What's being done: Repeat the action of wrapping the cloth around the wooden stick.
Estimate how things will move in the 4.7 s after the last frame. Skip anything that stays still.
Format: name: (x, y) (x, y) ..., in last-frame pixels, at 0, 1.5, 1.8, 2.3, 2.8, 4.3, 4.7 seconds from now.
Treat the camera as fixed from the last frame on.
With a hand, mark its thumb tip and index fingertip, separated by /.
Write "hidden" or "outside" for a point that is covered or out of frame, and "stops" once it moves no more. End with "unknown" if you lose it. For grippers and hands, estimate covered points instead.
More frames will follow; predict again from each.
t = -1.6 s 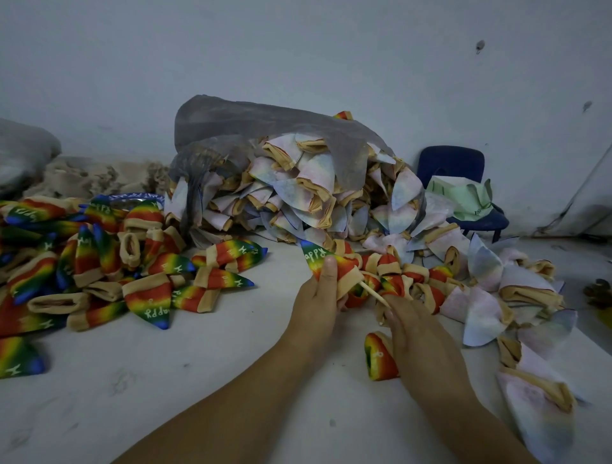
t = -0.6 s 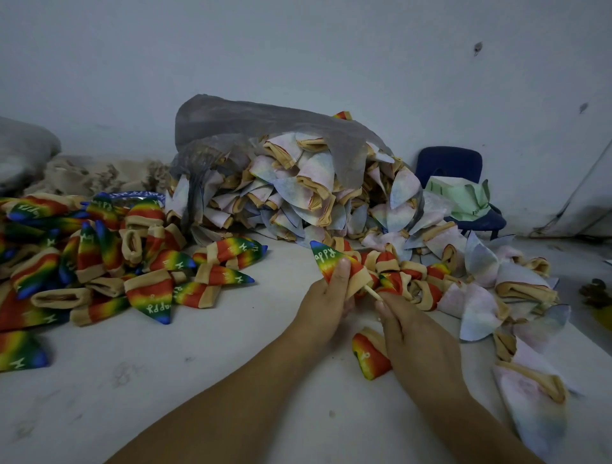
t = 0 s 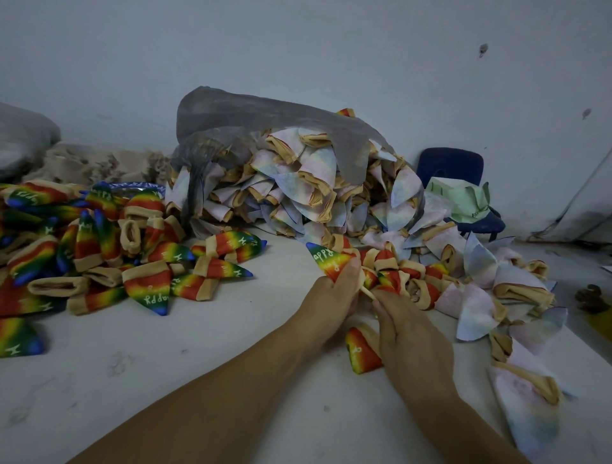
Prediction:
wooden stick: (369, 294) (374, 277) (385, 279) (377, 288) (385, 291) (362, 246) (332, 246)
small rainbow cloth hat: (335, 264) (320, 251) (337, 255) (330, 265) (345, 268) (230, 258) (230, 258)
small rainbow cloth hat: (353, 289) (353, 289) (353, 289) (353, 289) hidden (352, 293) (341, 276)
left hand: (355, 256)/(353, 305) (338, 252)/(351, 259) (351, 252)/(359, 271) (349, 253)/(365, 271) (363, 264)/(366, 302) (345, 286)/(350, 281) (335, 265)/(338, 274)
right hand: (374, 319)/(374, 300) (399, 297)/(389, 302) (404, 292)/(395, 300) (392, 297)/(386, 306) (393, 296)/(386, 300) (385, 279)/(379, 298) (345, 265)/(346, 257)

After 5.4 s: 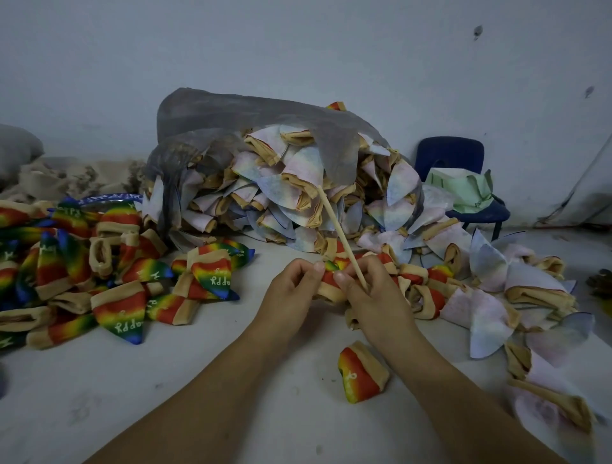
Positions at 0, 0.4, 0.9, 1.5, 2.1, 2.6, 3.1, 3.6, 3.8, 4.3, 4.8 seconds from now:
wooden stick: (343, 239) (354, 236) (350, 240) (360, 235) (337, 238) (338, 282) (349, 279) (333, 275) (333, 278) (335, 282) (335, 275)
small rainbow cloth hat: (332, 284) (343, 294) (331, 281) (346, 279) (301, 257) (299, 268) (304, 269) (300, 263) (300, 268) (307, 271) (293, 260)
left hand: (322, 262)/(324, 282) (341, 272)/(359, 271) (322, 243)/(353, 263) (337, 250)/(357, 262) (292, 241)/(311, 241) (301, 250)/(305, 241) (316, 242)/(333, 245) (301, 233)/(308, 242) (292, 226)/(298, 255) (310, 237)/(316, 265) (283, 232)/(303, 241)
right hand: (339, 270)/(343, 276) (344, 265)/(342, 267) (347, 269)/(347, 277) (353, 265)/(349, 269) (368, 262)/(366, 283) (355, 286)/(357, 296) (355, 279)/(354, 279) (355, 281)/(351, 287) (352, 281)/(349, 290) (344, 284)/(338, 287) (360, 282)/(357, 292)

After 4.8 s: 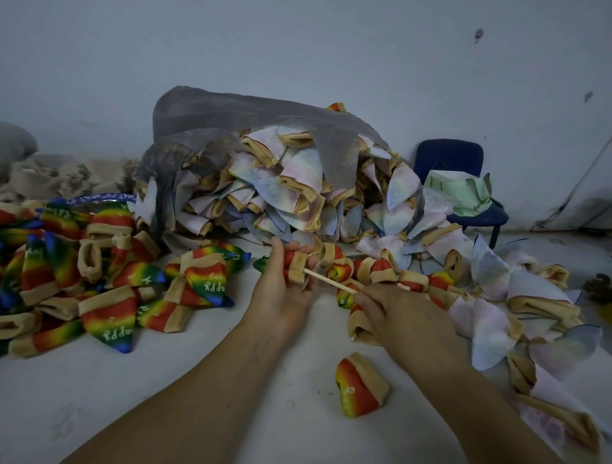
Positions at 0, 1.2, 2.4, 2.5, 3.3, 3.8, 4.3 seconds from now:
wooden stick: (333, 282) (344, 288) (360, 283) (360, 283) (367, 282) (365, 243) (403, 223)
small rainbow cloth hat: (290, 266) (304, 276) (313, 263) (315, 264) (322, 262) (317, 257) (365, 264)
left hand: (279, 237)/(300, 246) (314, 248)/(316, 270) (313, 246)/(325, 256) (317, 245)/(326, 262) (310, 254)/(326, 263) (301, 263)/(319, 236) (332, 249)/(352, 258)
right hand: (359, 290)/(356, 300) (359, 284)/(380, 319) (358, 285)/(367, 312) (360, 286)/(363, 307) (367, 281)/(371, 296) (374, 274)/(375, 298) (373, 264)/(360, 274)

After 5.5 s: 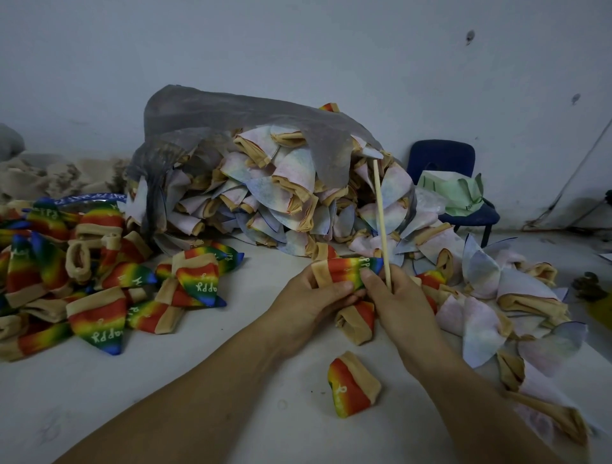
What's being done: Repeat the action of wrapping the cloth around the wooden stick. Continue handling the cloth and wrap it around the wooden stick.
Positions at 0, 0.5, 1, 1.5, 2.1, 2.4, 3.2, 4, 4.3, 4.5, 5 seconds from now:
wooden stick: (382, 225) (371, 228) (357, 230) (350, 232) (350, 232) (347, 231) (375, 229) (370, 225) (360, 218) (251, 206) (336, 213)
small rainbow cloth hat: (345, 272) (345, 267) (339, 285) (327, 279) (324, 283) (325, 284) (192, 229) (176, 254) stops
small rainbow cloth hat with pale lining: (295, 172) (295, 172) (295, 172) (295, 172) (295, 172) (295, 172) (295, 172) (302, 181) (301, 219) (302, 234) (305, 278)
left hand: (354, 284)/(354, 265) (339, 266)/(342, 262) (341, 265)/(347, 268) (320, 255)/(328, 258) (311, 250)/(325, 251) (311, 250)/(328, 254) (199, 226)/(243, 225) (285, 167)/(286, 162) (306, 183)/(287, 184) (302, 191)/(297, 195) (294, 249)/(310, 253)
right hand: (365, 265)/(358, 269) (357, 267)/(353, 277) (356, 274)/(352, 289) (343, 275)/(344, 289) (345, 273)/(339, 286) (345, 275)/(345, 290) (373, 264)/(363, 272) (378, 268)/(361, 288) (377, 271)/(363, 285) (304, 247)/(285, 231) (358, 267)/(338, 245)

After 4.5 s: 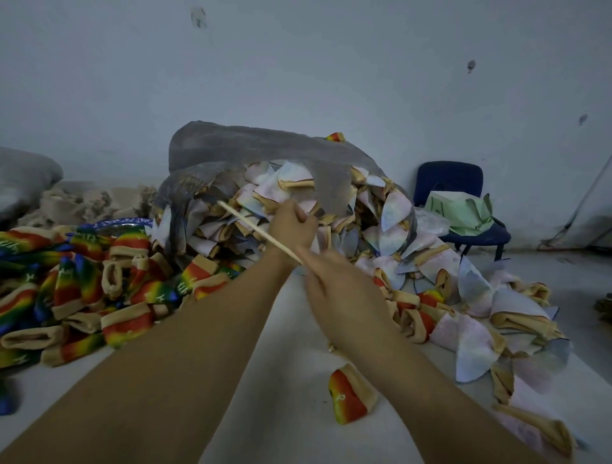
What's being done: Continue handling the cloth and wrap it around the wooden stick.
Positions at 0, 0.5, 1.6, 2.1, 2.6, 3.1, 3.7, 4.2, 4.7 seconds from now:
wooden stick: (261, 232) (336, 237) (363, 242) (372, 238) (401, 241) (397, 254) (396, 252) (382, 278) (379, 273)
small rainbow cloth hat with pale lining: (308, 255) (309, 296) (356, 293) (353, 293) (356, 277) (354, 274) (362, 279) (360, 278) (358, 295)
left hand: (307, 217)/(303, 221) (299, 270)/(315, 273) (350, 283)/(355, 273) (357, 276)/(367, 280) (353, 271)/(351, 259) (342, 266)/(353, 271) (348, 266)/(360, 274) (345, 262)/(363, 268) (357, 274)/(362, 277)
right hand: (306, 268)/(291, 253) (357, 286)/(339, 266) (367, 284)/(358, 287) (372, 276)/(357, 281) (360, 276)/(372, 276) (359, 282)/(371, 283) (373, 281)/(374, 287) (377, 278)/(361, 270) (375, 276)/(359, 267)

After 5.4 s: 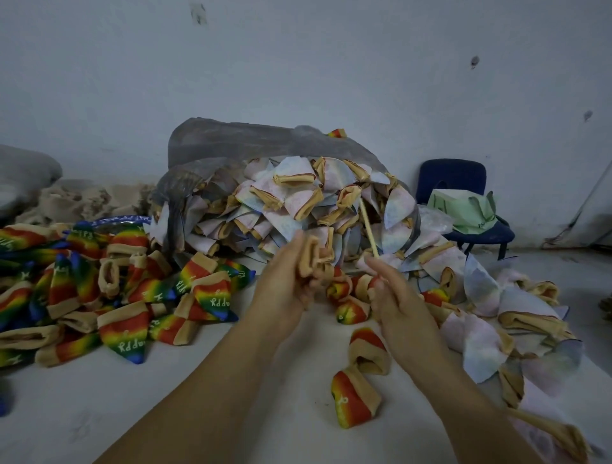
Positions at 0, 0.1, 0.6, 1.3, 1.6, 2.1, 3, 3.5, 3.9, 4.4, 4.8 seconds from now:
wooden stick: (369, 232) (346, 237) (305, 295) (319, 301) (308, 299) (319, 297) (312, 303) (324, 298) (335, 301) (334, 300) (348, 299)
small rainbow cloth hat with pale lining: (310, 257) (284, 254) (282, 273) (297, 281) (286, 273) (289, 268) (285, 272) (296, 262) (291, 268) (296, 265) (299, 282)
left hand: (303, 233)/(323, 246) (271, 227)/(299, 241) (292, 249)/(291, 245) (299, 243)/(302, 261) (284, 245)/(300, 267) (302, 240)/(301, 264) (280, 244)/(301, 265) (304, 251)/(321, 272) (304, 242)/(314, 269) (312, 249)/(323, 282) (319, 250)/(318, 292)
right hand: (376, 277)/(359, 258) (361, 285)/(355, 248) (341, 319)/(321, 307) (336, 313)/(316, 295) (324, 313)/(304, 278) (334, 312)/(314, 291) (322, 316)/(304, 296) (327, 310)/(311, 285) (344, 314)/(343, 330) (343, 306)/(343, 328) (357, 304)/(346, 302)

